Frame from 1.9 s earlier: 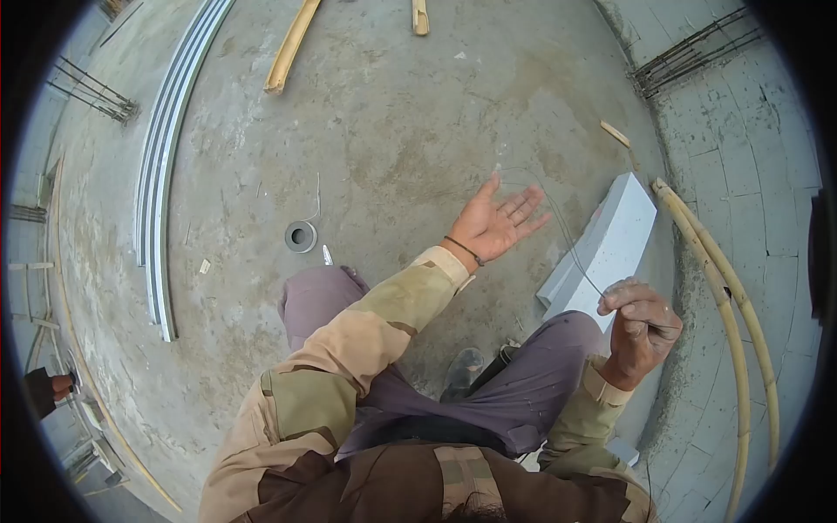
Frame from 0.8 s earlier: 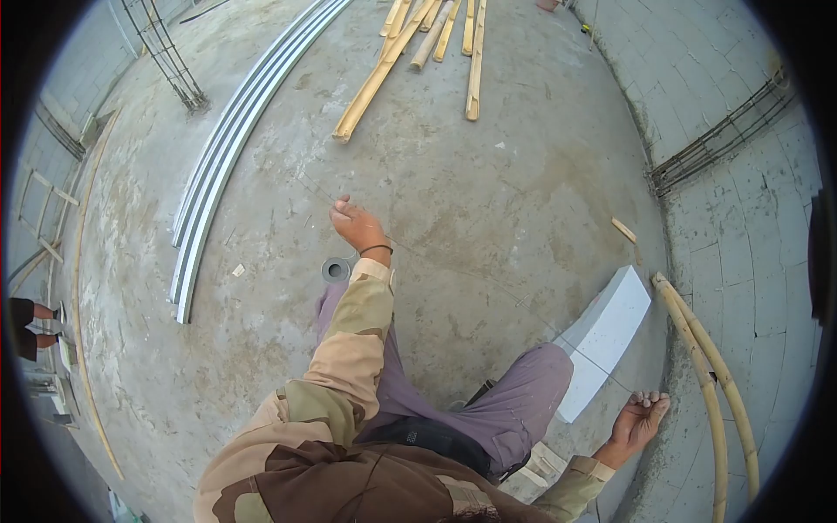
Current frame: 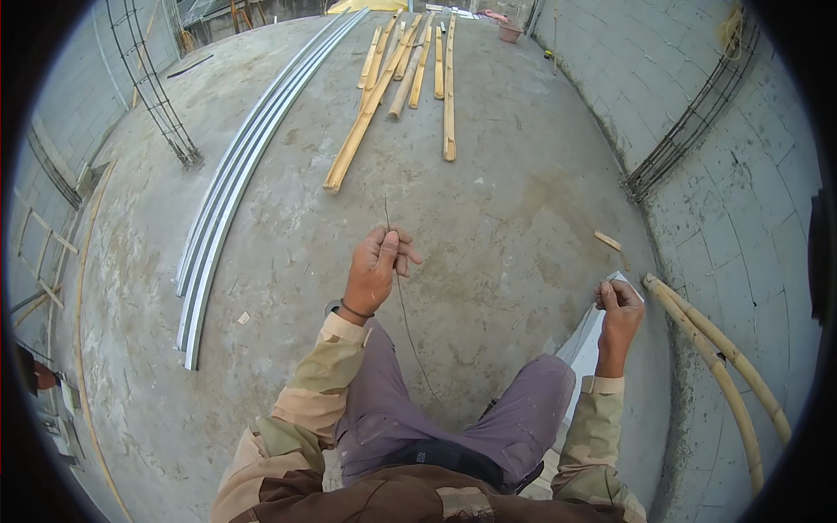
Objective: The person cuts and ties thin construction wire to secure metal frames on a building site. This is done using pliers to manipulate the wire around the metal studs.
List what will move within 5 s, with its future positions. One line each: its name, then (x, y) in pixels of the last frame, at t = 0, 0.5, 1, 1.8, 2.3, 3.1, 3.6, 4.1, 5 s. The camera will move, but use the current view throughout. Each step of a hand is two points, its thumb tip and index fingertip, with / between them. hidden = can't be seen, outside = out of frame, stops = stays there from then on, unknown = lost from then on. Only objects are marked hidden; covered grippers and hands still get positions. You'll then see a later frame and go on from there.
thin tie wire: (432, 390) (482, 362) (410, 289) (435, 317) (424, 327) (442, 330) (433, 328) (450, 320) (441, 320)
red-handled cutting pliers: hidden hidden (359, 343) (462, 340) (509, 333) (448, 382) (442, 375) (444, 374) (449, 369)
left hand: (390, 231)/(403, 234) (443, 263)/(450, 271) (262, 268)/(271, 270) (345, 249)/(347, 247) (360, 253)/(364, 253) (368, 252)/(369, 249) (377, 257)/(378, 259) stops
right hand: (606, 287)/(603, 290) (450, 253)/(451, 254) (359, 354)/(369, 345) (455, 360)/(462, 354) (499, 328)/(499, 331) (440, 396)/(443, 388) (430, 389)/(437, 381) (430, 387)/(439, 380) (434, 380)/(446, 378)

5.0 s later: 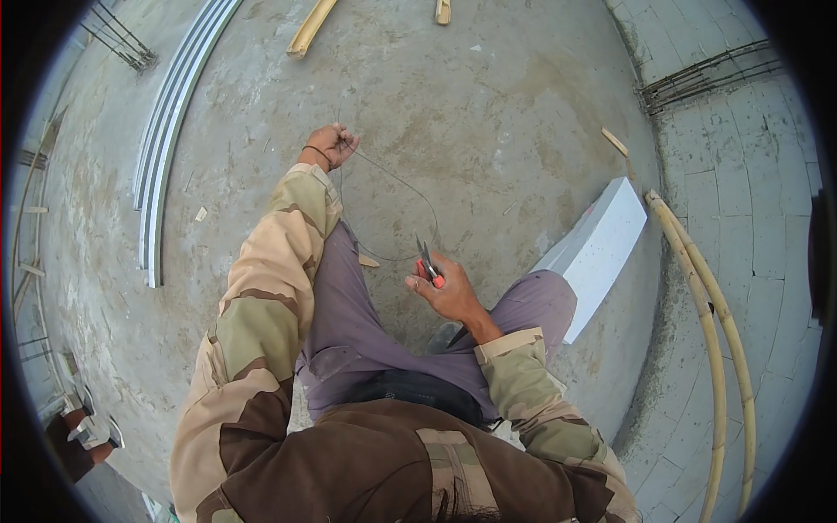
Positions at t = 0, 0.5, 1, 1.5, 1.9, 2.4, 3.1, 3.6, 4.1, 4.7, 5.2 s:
thin tie wire: (421, 199) (387, 210) (371, 172) (371, 167) (363, 167) (378, 165) (410, 161) (455, 190) (453, 185) (479, 174) (429, 184)
red-handled cutting pliers: (428, 265) (430, 283) (452, 256) (424, 249) stops
left hand: (341, 124)/(344, 125) (334, 137)/(339, 133) (319, 132)/(327, 126) (316, 121)/(326, 115) (322, 135)/(327, 129) (348, 218)/(341, 210) (381, 123)/(381, 131) (456, 173)/(450, 179) (450, 164)/(449, 174) (447, 147)/(455, 151) (421, 125)/(433, 124)
right hand: (409, 280)/(424, 276) (410, 290)/(429, 290) (430, 250)/(439, 261) (443, 197)/(439, 183) (465, 194)/(462, 181) (545, 201)/(536, 195) (433, 220)/(427, 226) (464, 193)/(461, 184) (460, 189)/(456, 180) (467, 196)/(459, 197) (429, 211)/(425, 217)

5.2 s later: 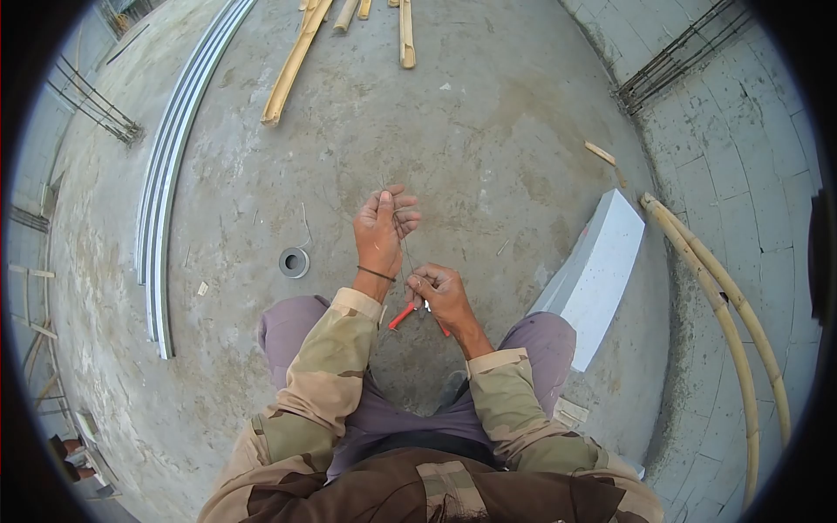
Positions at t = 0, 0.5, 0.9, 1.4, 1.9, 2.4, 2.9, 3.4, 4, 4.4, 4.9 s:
thin tie wire: (405, 251) (384, 254) (385, 249) (393, 241) (383, 245) (443, 252) (453, 267) (442, 245) (499, 236) (489, 241) (532, 261)
white string: (306, 225) (306, 225) (306, 225) (306, 225) (306, 225) (295, 223) (278, 220) (251, 215) (374, 289) (357, 281) (354, 277)
left hand: (387, 193)/(400, 189) (351, 192)/(362, 186) (332, 186)/(341, 183) (342, 187)/(348, 186) (334, 183)/(340, 186) (321, 183)/(313, 185) (303, 210)/(293, 211) (235, 211)/(237, 215) (459, 261)/(457, 257) (447, 259)/(444, 258) (441, 248)/(443, 248)
right hand: (410, 278)/(408, 284) (398, 290)/(394, 285) (409, 283)/(406, 276) (425, 271)/(423, 253) (411, 277)/(407, 267) (443, 275)/(440, 274) (455, 295)/(455, 294) (441, 262)/(441, 259) (489, 242)/(487, 241) (468, 251)/(465, 247) (466, 248)/(464, 241)

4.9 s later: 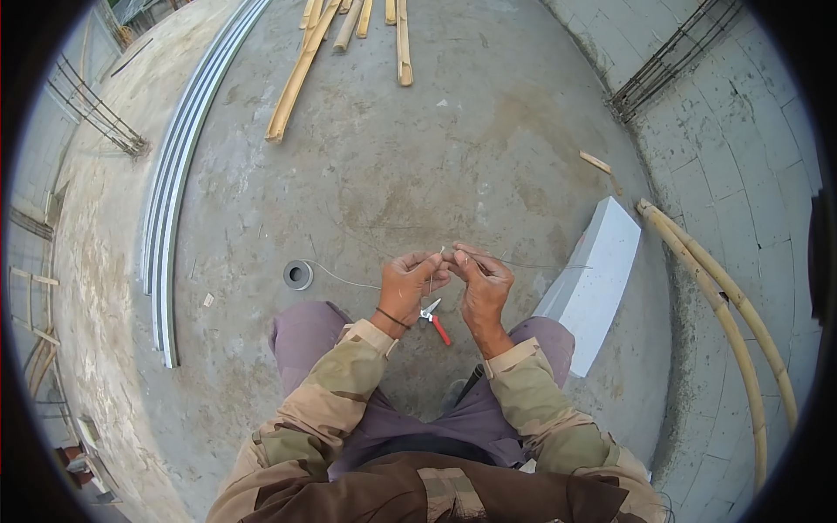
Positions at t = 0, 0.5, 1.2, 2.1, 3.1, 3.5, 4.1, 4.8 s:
thin tie wire: (523, 265) (518, 270) (513, 272) (428, 273) (451, 264) (440, 267) (460, 302) (449, 258)
white string: (356, 284) (355, 283) (353, 284) (340, 276) (341, 275) (342, 275) (345, 276) (349, 274)
left hand: (437, 255)/(439, 256) (437, 256)/(442, 255) (434, 254)/(440, 253) (423, 247)/(420, 241) (423, 261)/(417, 254) (422, 252)/(426, 260) (428, 252)/(429, 255) (425, 243)/(421, 237)
right hand: (460, 254)/(458, 248) (454, 255)/(456, 247) (448, 260)/(450, 250) (430, 254)/(431, 242) (441, 255)/(443, 252) (436, 262)/(433, 254) (438, 252)/(433, 248) (438, 253)/(440, 248)

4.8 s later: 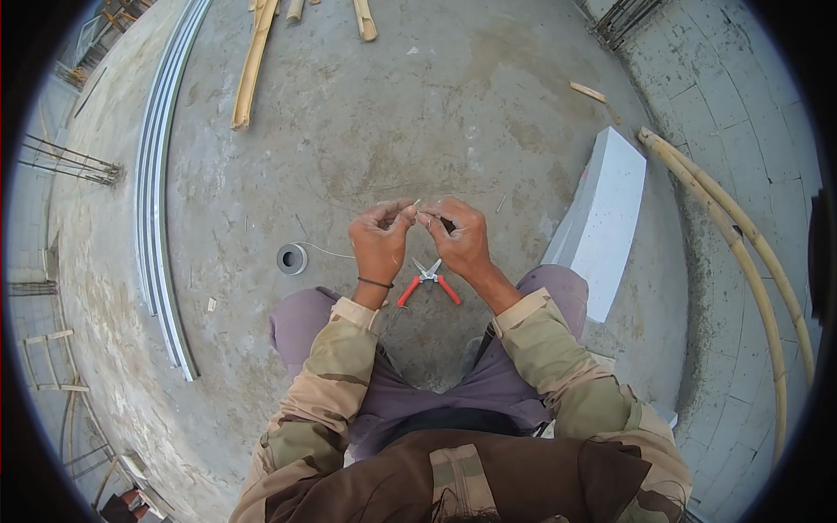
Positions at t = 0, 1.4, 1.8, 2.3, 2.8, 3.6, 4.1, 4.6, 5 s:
thin tie wire: (438, 220) (431, 214) (431, 218) (454, 231) (434, 230) (472, 272) (414, 217) (435, 170) (405, 157)
white string: (336, 254) (330, 254) (337, 256) (338, 257) (333, 256) (410, 216) (326, 252) (342, 250) (357, 254)
left hand: (409, 208)/(405, 201) (414, 212)/(417, 219) (415, 214)/(416, 216) (411, 214)/(408, 207) (417, 222)/(422, 226) (398, 216)/(397, 202) (403, 213)/(403, 214) (408, 219)/(411, 225) (431, 222)/(441, 219)
right hand: (425, 217)/(426, 211) (422, 215)/(421, 215) (423, 218)/(426, 218) (427, 217)/(429, 214) (430, 217)/(430, 212) (436, 210)/(436, 212) (437, 225)/(437, 221) (516, 168)/(521, 160) (432, 210)/(433, 207)

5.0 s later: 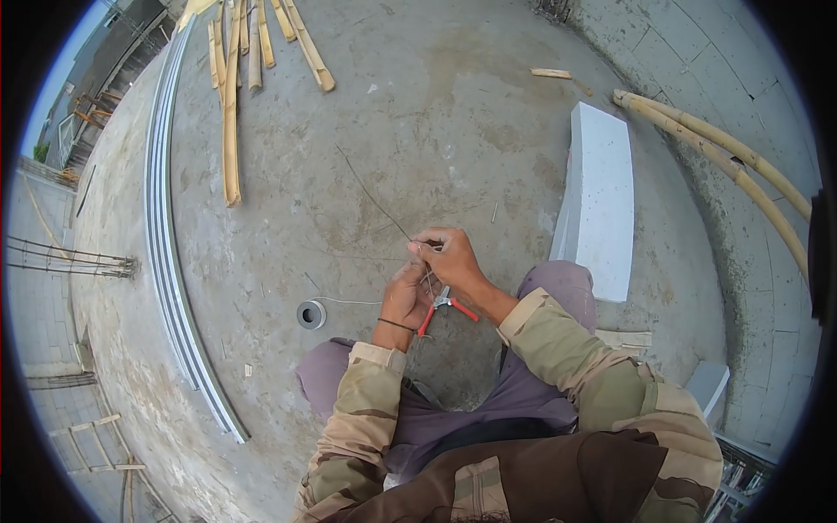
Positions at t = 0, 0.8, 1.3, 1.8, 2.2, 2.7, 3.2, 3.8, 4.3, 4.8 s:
thin tie wire: (375, 203) (345, 241) (360, 237) (371, 262) (356, 263) (358, 258) (349, 267) (356, 269) (358, 268) (370, 258)
white string: (356, 302) (390, 300) (399, 302) (398, 304) (387, 310) (371, 299) (362, 279) (393, 333) (369, 304) (379, 299)
left hand: (416, 255)/(426, 249) (355, 238)/(353, 244) (374, 239)/(369, 233) (368, 240)/(370, 239) (372, 247)/(373, 251) (338, 246)/(343, 248) (337, 247)/(339, 247) (322, 247)/(326, 246) stops
right hand: (413, 245)/(414, 242) (412, 256)/(413, 253) (411, 257)/(410, 254) (404, 264)/(405, 260) (407, 260)/(412, 254) (403, 274)/(406, 269) (399, 286)/(399, 296) (402, 288)/(389, 299) (406, 274)/(398, 276) (412, 259)/(411, 264)

